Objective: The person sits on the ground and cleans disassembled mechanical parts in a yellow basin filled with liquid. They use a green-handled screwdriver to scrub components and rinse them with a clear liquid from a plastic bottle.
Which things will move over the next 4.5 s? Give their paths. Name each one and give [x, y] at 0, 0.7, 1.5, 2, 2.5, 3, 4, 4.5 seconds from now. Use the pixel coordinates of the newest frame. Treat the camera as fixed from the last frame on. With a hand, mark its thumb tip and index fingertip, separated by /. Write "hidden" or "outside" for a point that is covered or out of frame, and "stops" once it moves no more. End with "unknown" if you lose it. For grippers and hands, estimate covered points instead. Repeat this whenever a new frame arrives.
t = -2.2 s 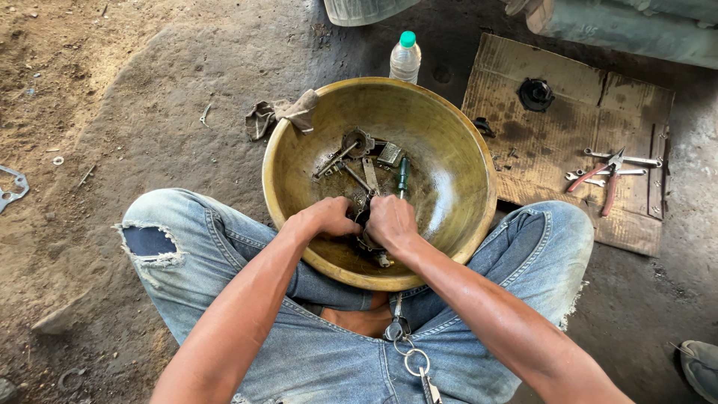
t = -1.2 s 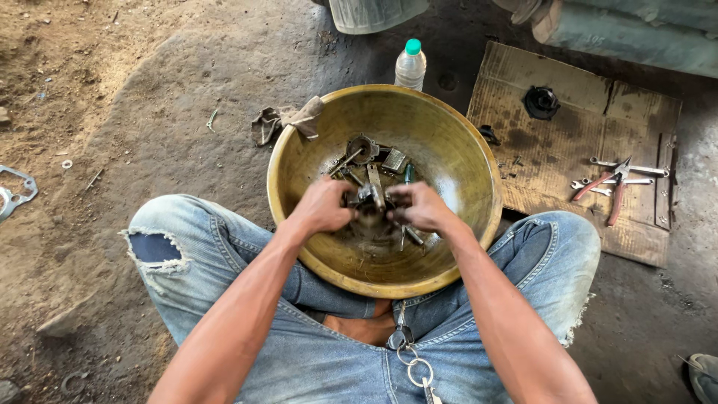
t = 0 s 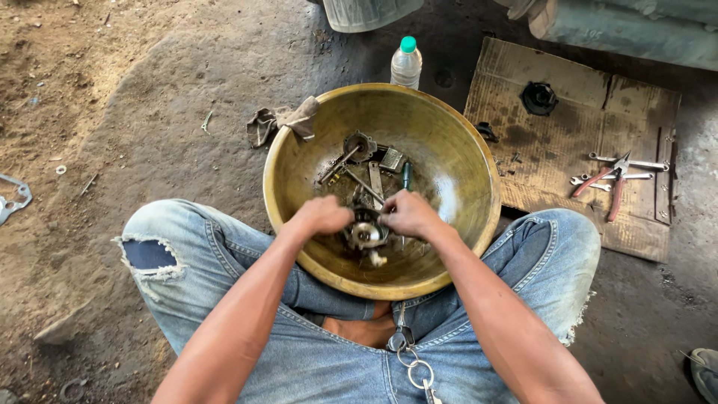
small ribbed metal block: [392, 159] [383, 170] [371, 184] stops
thin metal pin: hidden hidden [388, 178] [382, 200] [368, 207] [368, 208] [363, 203] [371, 199]
left hand: [346, 212]/[333, 213] [351, 204]/[349, 193] [355, 207]/[357, 190] [353, 204]/[359, 191] [352, 199]/[359, 191] [350, 199]/[360, 194] [351, 195]/[358, 186] [354, 199]/[361, 186]
right hand: [379, 216]/[382, 217] [397, 151]/[391, 153] [397, 168]/[389, 170] [389, 200]/[382, 199] [374, 216]/[368, 220] [375, 216]/[372, 225] [361, 207]/[362, 220] [375, 204]/[377, 202]

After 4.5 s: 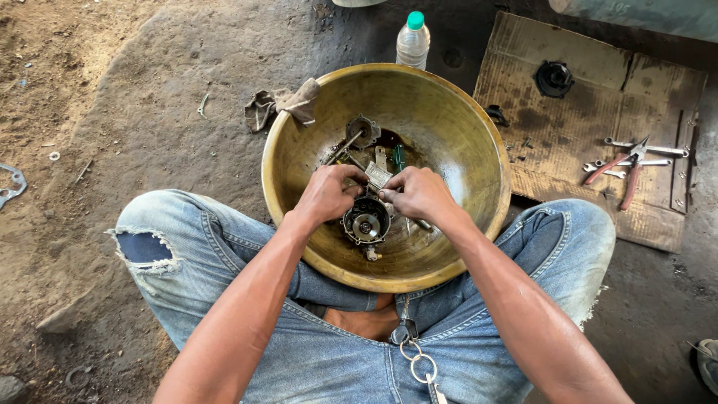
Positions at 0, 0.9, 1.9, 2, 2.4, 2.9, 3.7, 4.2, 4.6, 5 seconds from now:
thin metal pin: [376, 191] [370, 194] [385, 193] [395, 180] [395, 175] hidden hidden hidden hidden hidden
right hand: [380, 196]/[381, 194] [368, 199]/[372, 214] [389, 188]/[387, 195] [396, 171]/[390, 175] [398, 169]/[395, 166] [377, 175]/[378, 172] [376, 179]/[379, 175] [375, 179]/[379, 182] [374, 171]/[373, 175] [381, 188]/[373, 188]

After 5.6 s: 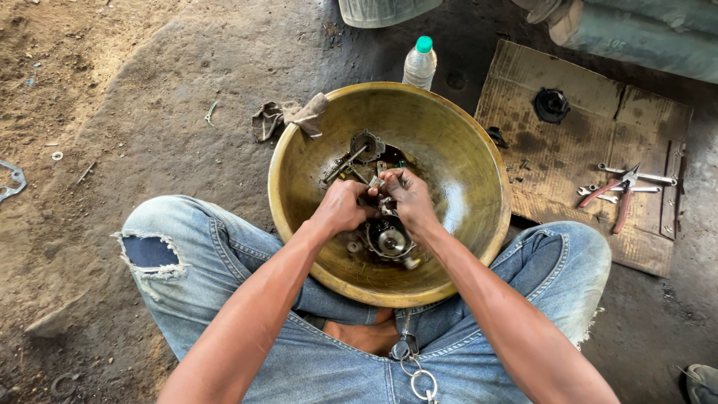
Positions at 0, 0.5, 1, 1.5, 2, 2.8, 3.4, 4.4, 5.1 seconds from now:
round metal housing assembly with protruding shaft: [388, 237] [392, 234] [393, 232] [400, 235] [333, 203] [338, 203] stops
thin metal pin: hidden hidden hidden hidden [377, 178] [392, 185] [392, 185] [388, 183] [384, 184]
left hand: [377, 212]/[372, 198] [365, 213]/[369, 207] [396, 235]/[358, 220] [383, 254]/[368, 222] [340, 191]/[326, 185] [342, 191]/[330, 181] [345, 191]/[333, 180] [344, 192]/[331, 183] [342, 194]/[330, 176]
right hand: [387, 175]/[380, 179] [382, 194]/[370, 185] [383, 180]/[375, 174] [397, 168]/[384, 176] [388, 184]/[376, 168] [399, 179]/[409, 183] [399, 176]/[396, 167] [406, 178]/[398, 188] [394, 186]/[388, 196]

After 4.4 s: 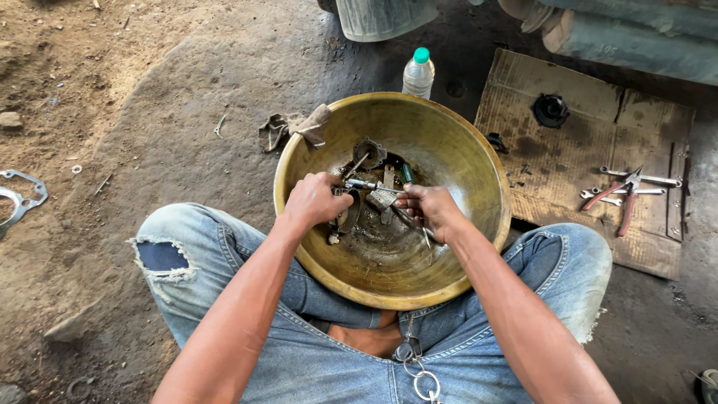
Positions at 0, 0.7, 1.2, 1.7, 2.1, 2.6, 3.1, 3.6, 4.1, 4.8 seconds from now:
right hand: [407, 184]/[400, 194] [396, 192]/[390, 202] [408, 184]/[396, 213] [402, 200]/[395, 196] [416, 197]/[404, 192] [399, 193]/[393, 191] [398, 199]/[393, 203] [405, 186]/[391, 210] [405, 180]/[393, 206] [407, 202]/[398, 195]

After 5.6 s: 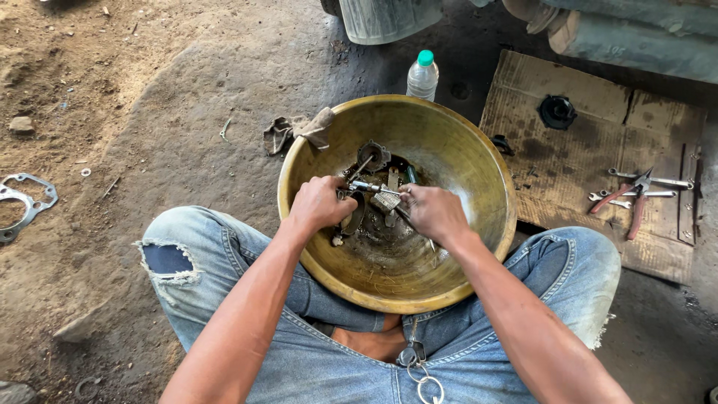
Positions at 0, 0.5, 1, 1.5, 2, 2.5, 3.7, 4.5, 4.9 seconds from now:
round metal housing assembly with protruding shaft: [347, 212] [347, 213] [346, 212] [344, 211] [342, 211] [342, 211] [345, 214] [340, 220] [347, 229]
thin metal pin: [394, 192] [392, 193] [393, 193] [410, 182] [397, 171] [382, 190] [375, 166] [387, 215] [407, 175]
right hand: [409, 196]/[401, 194] [399, 190]/[386, 206] [407, 193]/[405, 190] [432, 192]/[421, 185] [392, 187]/[391, 182] [386, 184]/[384, 185] [384, 185]/[378, 172] [402, 223]/[385, 218] [421, 173]/[409, 173]

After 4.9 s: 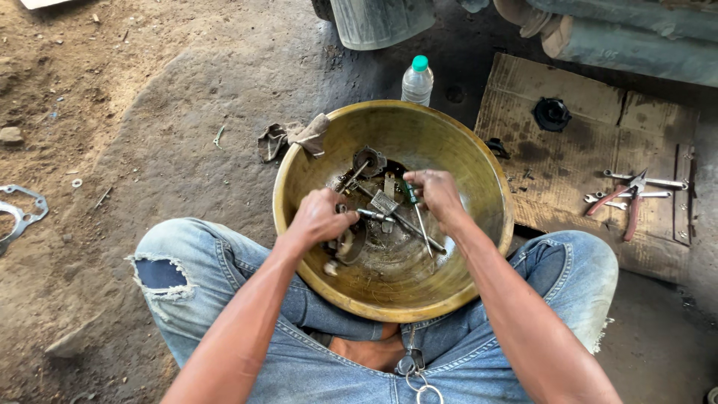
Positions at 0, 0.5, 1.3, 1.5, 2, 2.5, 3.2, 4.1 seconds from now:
thin metal pin: [404, 183] [392, 201] [397, 196] [396, 195] [393, 193] [390, 190] [386, 202] [401, 191]
left hand: [355, 214]/[344, 203] [354, 204]/[346, 199] [343, 195]/[340, 195] [332, 191]/[331, 195] [334, 188]/[331, 186] [338, 196]/[331, 196] [335, 195]/[325, 212] [332, 192]/[329, 197]
right hand: [418, 181]/[406, 181] [406, 188]/[397, 198] [405, 169]/[388, 196] [379, 201]/[375, 212] [402, 193]/[386, 201] [408, 179]/[393, 206] [406, 186]/[388, 213] [408, 188]/[408, 183]

